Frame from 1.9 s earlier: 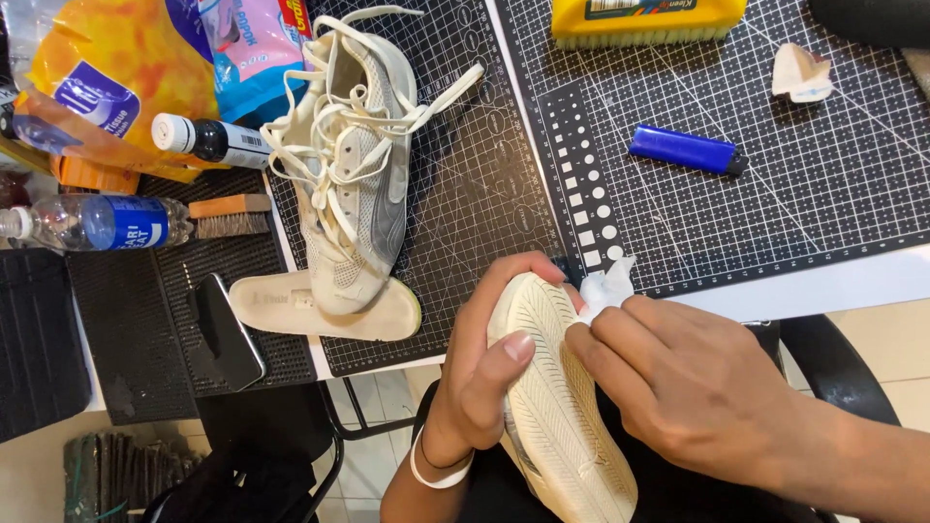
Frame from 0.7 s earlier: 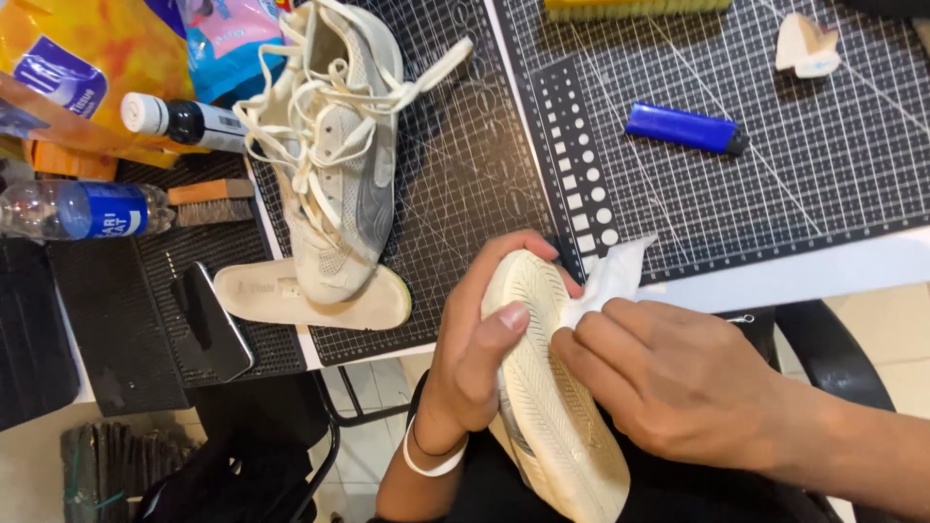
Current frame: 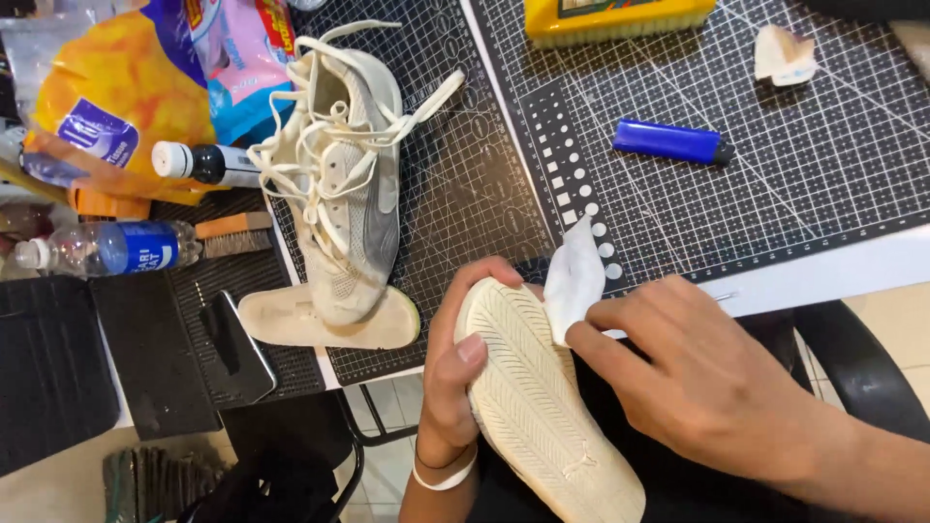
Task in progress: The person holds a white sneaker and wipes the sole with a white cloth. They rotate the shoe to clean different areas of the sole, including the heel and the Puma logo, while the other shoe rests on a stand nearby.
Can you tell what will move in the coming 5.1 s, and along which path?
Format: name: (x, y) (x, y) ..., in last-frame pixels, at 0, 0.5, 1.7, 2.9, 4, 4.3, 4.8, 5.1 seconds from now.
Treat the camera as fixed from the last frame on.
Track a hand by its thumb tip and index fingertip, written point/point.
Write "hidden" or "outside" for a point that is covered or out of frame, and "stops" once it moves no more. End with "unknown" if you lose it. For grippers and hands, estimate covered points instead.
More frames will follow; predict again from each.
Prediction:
white cloth wipe: (574, 279) (587, 276) (578, 279) (582, 275) (582, 281) (579, 281) (576, 301) (583, 279)
thin metal pick tool: (724, 296) (740, 326) (698, 301) (726, 301) (704, 315) (698, 323) (695, 300) (755, 292)
right hand: (622, 338)/(576, 333) (604, 360)/(580, 335) (571, 343)/(553, 334) (621, 329)/(591, 334) (564, 353)/(558, 339) (556, 356)/(554, 346) (587, 385)/(569, 366) (615, 322)/(608, 322)

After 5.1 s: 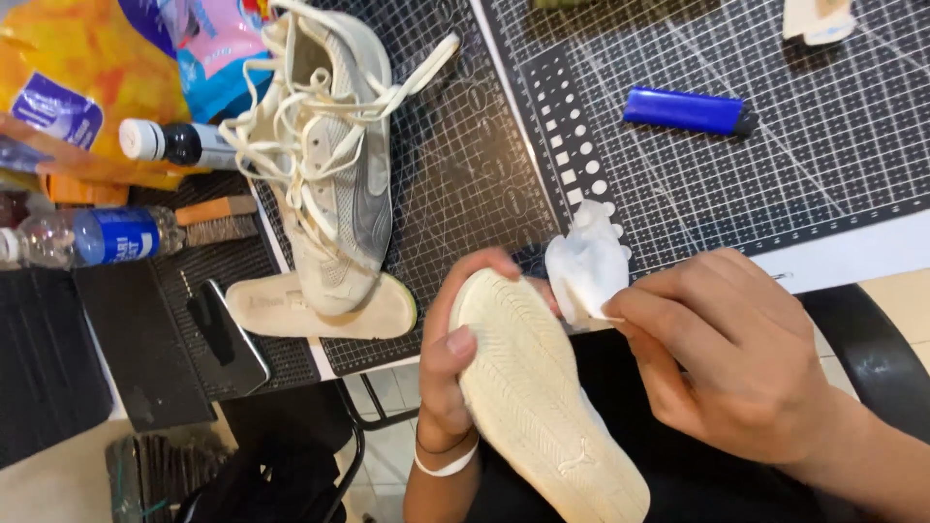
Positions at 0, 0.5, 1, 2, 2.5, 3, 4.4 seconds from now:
white Puma sneaker: (541, 397) (520, 410) (519, 405) (524, 407) (526, 404) (522, 405) (462, 411)
white cloth wipe: (587, 264) (551, 263) (562, 254) (540, 280) (551, 255) (555, 250) (503, 261)
thin metal pick tool: (780, 276) (726, 298) (729, 321) (735, 300) (738, 290) (729, 312) (692, 288)
left hand: (479, 338)/(522, 276) (450, 361)/(498, 292) (454, 356)/(502, 280) (466, 354)/(516, 281) (466, 357)/(511, 288) (466, 354)/(514, 288) (396, 376)/(459, 305)
right hand: (622, 311)/(615, 310) (578, 356)/(557, 333) (563, 356)/(550, 325) (582, 378)/(549, 350) (592, 325)/(568, 316) (557, 339)/(546, 312) (539, 373)/(516, 341)

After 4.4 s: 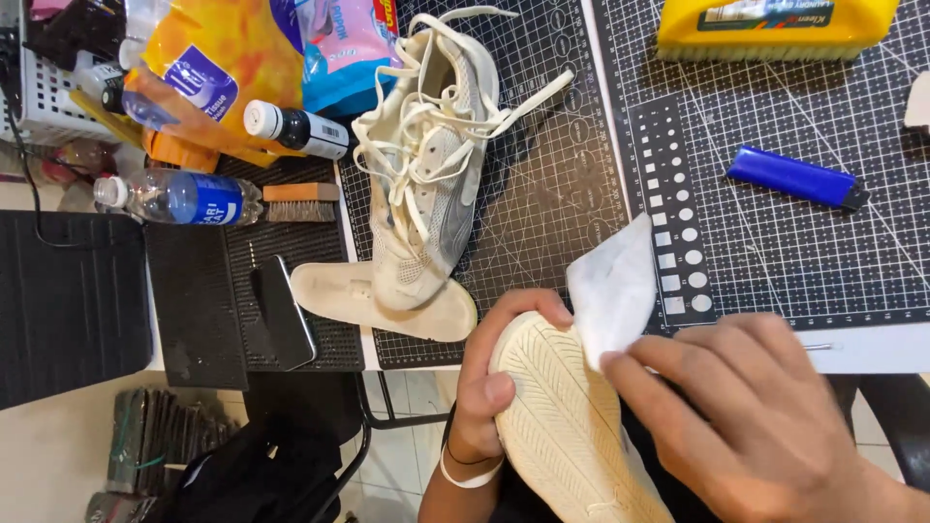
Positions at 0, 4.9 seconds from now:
white Puma sneaker: (567, 424) (388, 465)
left hand: (514, 379)/(565, 323) (274, 430)/(298, 388)

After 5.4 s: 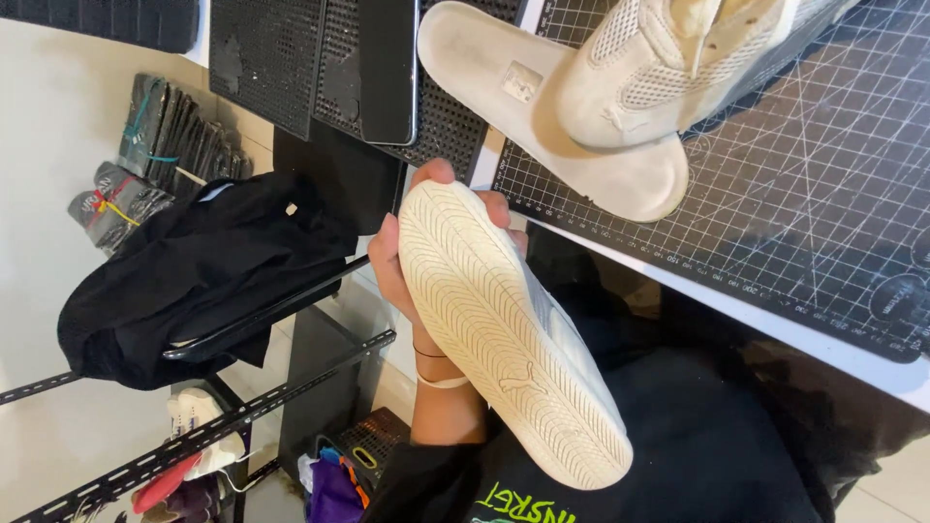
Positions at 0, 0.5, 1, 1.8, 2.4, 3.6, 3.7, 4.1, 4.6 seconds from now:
white Puma sneaker: (506, 334) (522, 347) (641, 486) (683, 501) (687, 459) (598, 346) (598, 346) (589, 351) (594, 358)
white cloth wipe: hidden outside outside outside (919, 399) (708, 391) (715, 396) (714, 412) (706, 391)
thin metal pick tool: hidden hidden hidden hidden hidden (871, 456) (876, 466) (863, 475) (852, 450)
left hand: (389, 220)/(444, 189) (407, 231)/(490, 185) (588, 335)/(759, 313) (699, 360)/(880, 401) (715, 296)/(880, 349) (556, 215)/(649, 232) (548, 218)/(638, 233) (512, 221)/(603, 226) (518, 223)/(620, 231)

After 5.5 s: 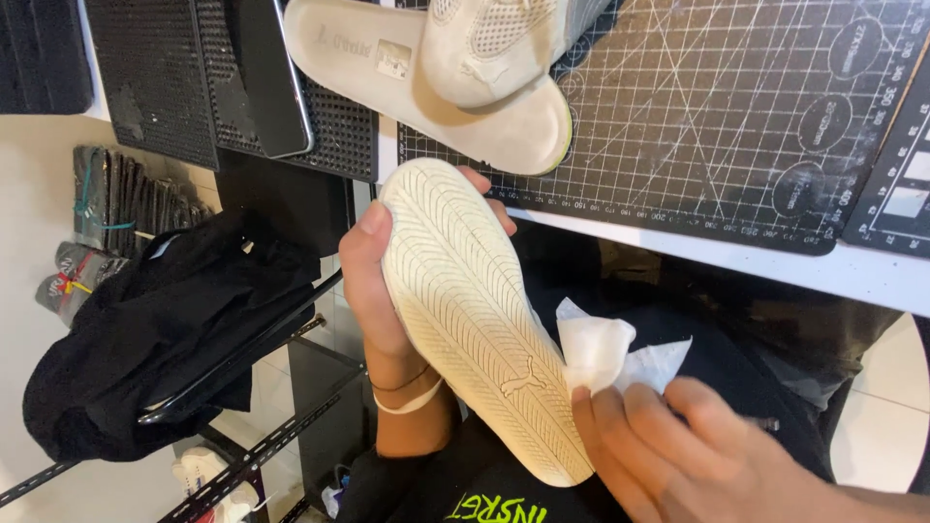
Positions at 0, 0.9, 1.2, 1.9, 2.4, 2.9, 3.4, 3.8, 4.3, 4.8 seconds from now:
white Puma sneaker: (477, 320) (501, 319) (494, 319) (466, 305) (494, 313) (486, 300) (468, 305) stops
white cloth wipe: (607, 350) (600, 312) (593, 309) (597, 335) (599, 312) (594, 302) (581, 332) (587, 311) (590, 333) (591, 337)
thin metal pick tool: (761, 423) (772, 324) (763, 322) (772, 317) (777, 313) (758, 324) (741, 299) (752, 295) (748, 342) (750, 341)
left hand: (381, 207)/(479, 187) (378, 206)/(484, 184) (383, 206)/(493, 184) (376, 202)/(479, 184) (377, 208)/(485, 182) (375, 199)/(479, 174) (361, 204)/(465, 179) (358, 213)/(443, 203) (378, 232)/(459, 224) (387, 233)/(467, 226)
right hand: (619, 411)/(588, 386) (632, 357)/(601, 354) (615, 356)/(589, 348) (600, 418)/(573, 373) (629, 353)/(601, 347) (610, 355)/(586, 346) (617, 386)/(606, 379) (616, 356)/(598, 341) (622, 397)/(593, 375) (620, 405)/(596, 380)

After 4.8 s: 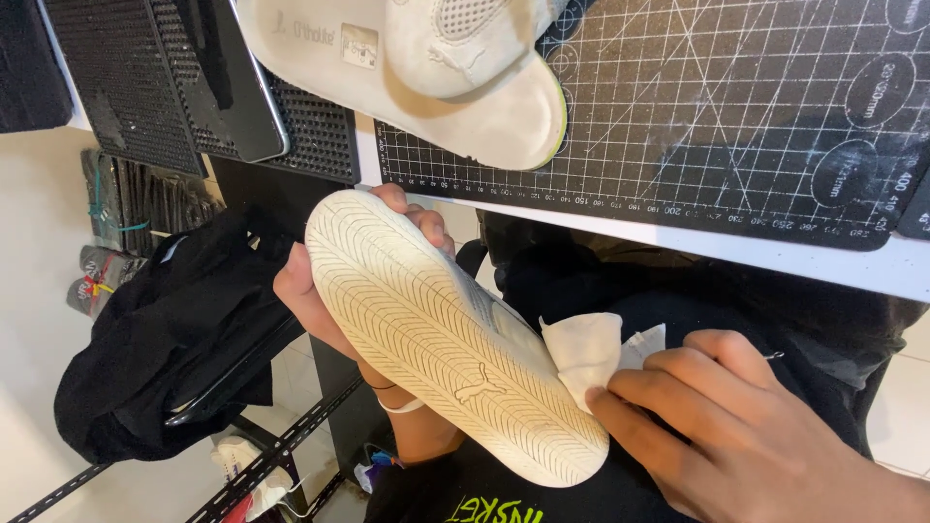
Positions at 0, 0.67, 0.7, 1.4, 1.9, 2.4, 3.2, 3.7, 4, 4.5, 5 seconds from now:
white Puma sneaker: (448, 334) (442, 331) (442, 330) (451, 342) (433, 340) (428, 333) (431, 336) (430, 332) stops
white cloth wipe: (591, 350) (589, 383) (590, 382) (618, 383) (544, 374) (555, 381) (561, 378) (577, 383) (588, 399) (563, 375) (580, 382)
thin metal pick tool: (773, 354) (756, 399) (753, 397) hidden hidden (634, 441) (649, 438) (659, 437) hidden hidden hidden
left hand: (351, 258)/(441, 242) (343, 221)/(434, 209) (343, 220)/(434, 208) (345, 206)/(436, 193) (328, 227)/(419, 205) (324, 232)/(405, 210) (312, 240)/(401, 210) stops
right hand: (625, 426)/(598, 398) (633, 451)/(591, 442) (631, 454)/(590, 443) (665, 438)/(615, 443) (585, 418)/(537, 422) (588, 454)/(546, 426) (609, 437)/(562, 421) (600, 447)/(566, 428) (609, 458)/(597, 439) (598, 435)/(554, 424) (615, 448)/(578, 434)

